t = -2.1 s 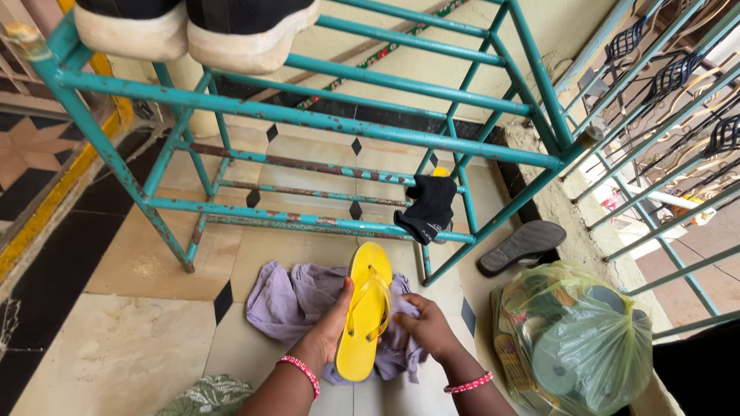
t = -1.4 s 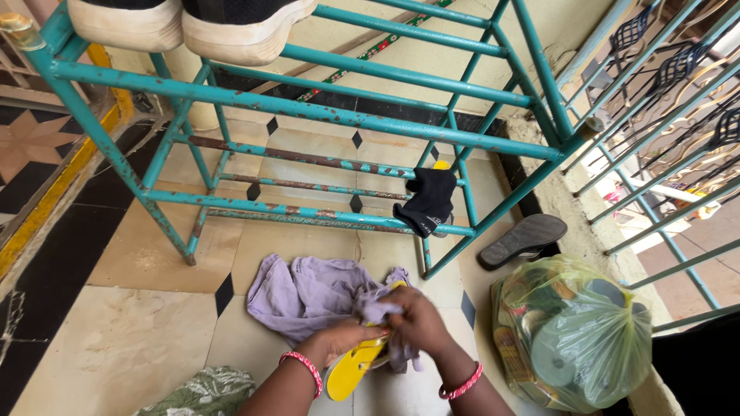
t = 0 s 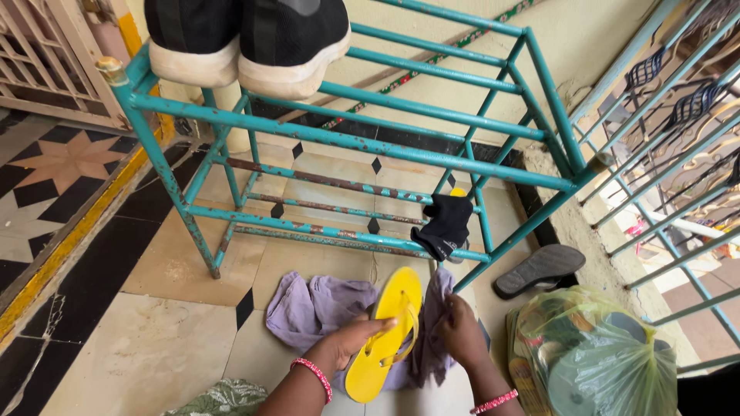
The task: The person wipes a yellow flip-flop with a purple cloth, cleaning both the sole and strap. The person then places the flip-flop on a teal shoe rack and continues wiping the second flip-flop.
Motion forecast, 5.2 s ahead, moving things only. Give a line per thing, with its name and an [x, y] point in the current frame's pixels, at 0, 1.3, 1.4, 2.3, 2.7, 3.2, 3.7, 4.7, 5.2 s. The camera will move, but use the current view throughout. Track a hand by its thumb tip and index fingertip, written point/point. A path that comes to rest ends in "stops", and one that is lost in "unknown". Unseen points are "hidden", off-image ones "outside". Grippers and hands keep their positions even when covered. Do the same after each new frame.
yellow flip-flop: [385, 333] [489, 111] [501, 99] [501, 110] [507, 117] [492, 130] stops
purple cloth: [341, 314] [399, 321] stops
left hand: [393, 323]/[399, 324] [324, 252]/[295, 234] [333, 255]/[303, 235] [342, 269]/[321, 240] [357, 277]/[343, 249] [385, 316]/[379, 282] [355, 361]/[353, 326] [429, 282]/[413, 266] [440, 295]/[432, 261]
right hand: [442, 320]/[444, 297] [520, 127]/[515, 109] [527, 105]/[527, 94] [478, 147]/[487, 119] [504, 164]/[509, 122] [467, 320]/[472, 295] [460, 333]/[464, 306] [493, 294]/[489, 271] [477, 280]/[473, 255]

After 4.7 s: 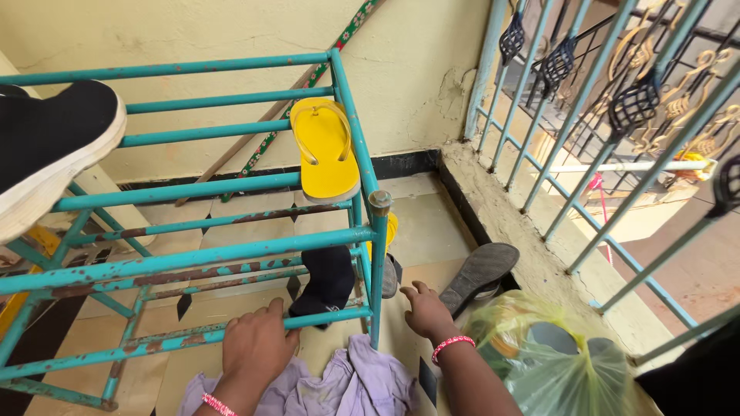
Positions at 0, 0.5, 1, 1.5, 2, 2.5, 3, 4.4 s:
yellow flip-flop: [386, 231] [386, 231] [386, 231] [386, 231] [392, 244] [380, 247] [335, 302] outside
left hand: [297, 332]/[277, 319] [314, 343]/[303, 306] [282, 313]/[277, 282] [281, 316]/[274, 280] [281, 319]/[273, 282] [268, 321]/[268, 291] [289, 355]/[274, 336] [51, 381]/[145, 343]
right hand: [408, 314]/[402, 289] [397, 301]/[390, 274] [379, 297]/[387, 273] [383, 279]/[395, 280] [380, 293]/[405, 272] [398, 290]/[408, 278] [405, 318]/[406, 305] [248, 415]/[247, 402]

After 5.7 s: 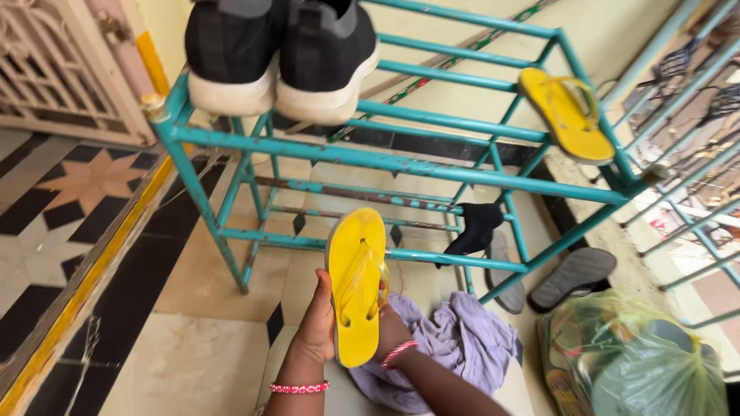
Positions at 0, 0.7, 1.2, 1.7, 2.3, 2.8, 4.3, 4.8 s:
yellow flip-flop: [356, 285] [418, 347] [404, 347] [394, 331] [402, 332] [391, 334] [414, 340] [405, 344]
purple cloth: [445, 347] [483, 332] [460, 349] [446, 351] [451, 352] [460, 345] [467, 351] [467, 352]
left hand: [316, 270]/[373, 270] [435, 341]/[433, 327] [426, 345]/[423, 339] [409, 337]/[401, 314] [420, 339]/[413, 315] [416, 338]/[414, 318] [431, 340]/[431, 339] [423, 347]/[424, 341]
right hand: [353, 330]/[348, 305] [427, 314]/[434, 298] [427, 331]/[418, 319] [458, 310]/[449, 305] [426, 319]/[423, 311] [416, 335]/[403, 325] [447, 314]/[433, 299] [426, 318]/[429, 302]

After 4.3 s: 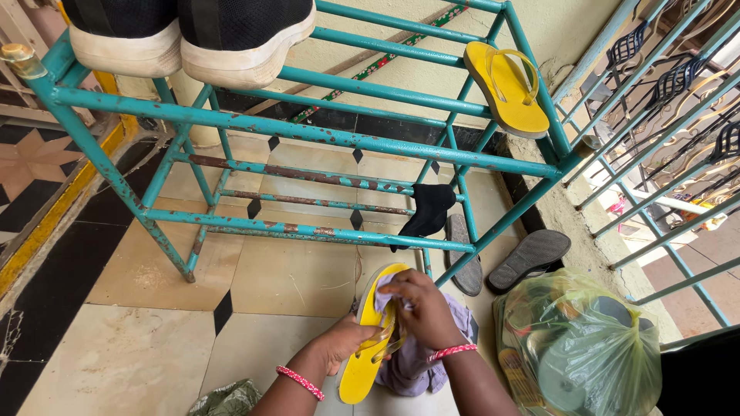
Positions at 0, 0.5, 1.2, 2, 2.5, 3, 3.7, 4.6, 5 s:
yellow flip-flop: [372, 333] [364, 337] [378, 335] [334, 306] [346, 306] [333, 294] [349, 307] [329, 298] [340, 305]
purple cloth: [419, 344] [416, 345] [423, 343] [406, 347] [409, 324] [411, 329] [413, 331] [411, 323] [400, 337]
left hand: [389, 332]/[391, 332] [382, 340]/[384, 334] [390, 312]/[401, 333] [306, 278]/[338, 279] [316, 281]/[357, 285] [315, 281]/[342, 288] [351, 290]/[338, 290] [318, 282]/[335, 287] [311, 282]/[350, 286]
right hand: [406, 306]/[391, 291] [382, 310]/[385, 294] [414, 284]/[420, 278] [390, 300]/[389, 287] [331, 347]/[345, 302] [340, 342]/[345, 309] [383, 301]/[380, 281] [352, 333]/[337, 314] [388, 304]/[376, 286]

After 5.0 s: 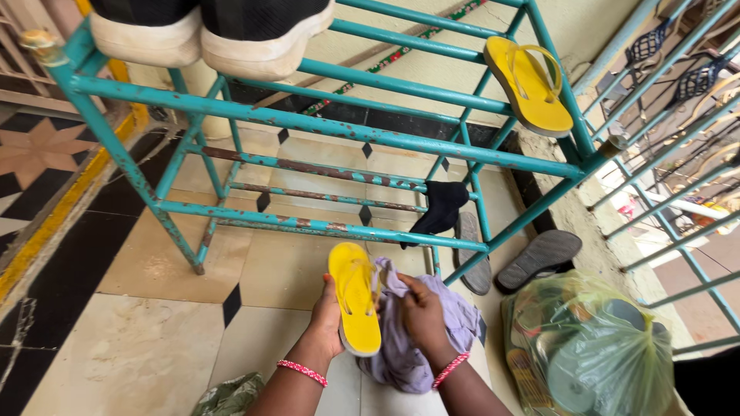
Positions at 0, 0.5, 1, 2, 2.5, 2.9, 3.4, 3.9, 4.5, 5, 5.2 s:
yellow flip-flop: [355, 298] [340, 290] [328, 280] [380, 333] [374, 319] [380, 341] [388, 329] [390, 327] [386, 342] [391, 337] [385, 342]
purple cloth: [414, 333] [424, 329] [424, 330] [429, 341] [433, 340] [437, 339] [436, 345] [436, 346] [431, 343] stops
left hand: [326, 274]/[365, 279] [317, 271]/[338, 271] [314, 271]/[343, 274] [394, 333]/[394, 316] [395, 322]/[384, 306] [400, 331]/[400, 314] [399, 330]/[397, 314] [406, 334]/[400, 306] [392, 295]/[419, 328] [389, 293]/[409, 321] [389, 293]/[403, 313]
right hand: [403, 299]/[391, 280] [379, 323]/[368, 304] [371, 339]/[350, 323] [414, 303]/[407, 295] [455, 302]/[451, 297] [412, 311]/[405, 296] [422, 299]/[417, 290] [413, 296]/[418, 286] [428, 294]/[423, 282] [420, 292]/[421, 283] [404, 305]/[416, 278]

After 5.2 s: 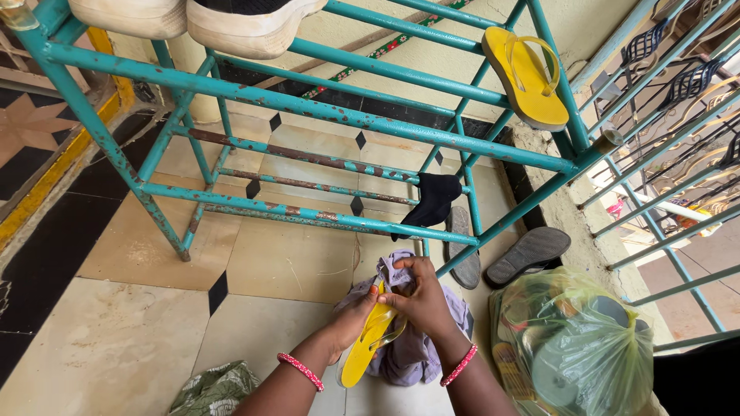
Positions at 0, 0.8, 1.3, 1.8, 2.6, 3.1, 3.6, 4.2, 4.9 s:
yellow flip-flop: [369, 333] [377, 325] [352, 285] [307, 276] [333, 286] [340, 287] [309, 267] [333, 271] [358, 290]
purple cloth: [410, 335] [424, 340] [404, 336] [408, 321] [411, 320] [412, 316] [411, 319] [412, 322] [410, 326]
left hand: [373, 284]/[388, 304] [360, 276]/[402, 304] [322, 257]/[368, 270] [298, 262]/[327, 265] [321, 262]/[334, 273] [343, 270]/[325, 270] [298, 257]/[308, 262] [314, 270]/[340, 274] [332, 261]/[373, 277]
right hand: [389, 296]/[401, 269] [424, 276]/[425, 262] [404, 289]/[402, 275] [333, 344]/[336, 311] [364, 315]/[355, 296] [362, 323]/[350, 303] [368, 334]/[346, 321] [332, 337]/[346, 296] [396, 287]/[400, 275]

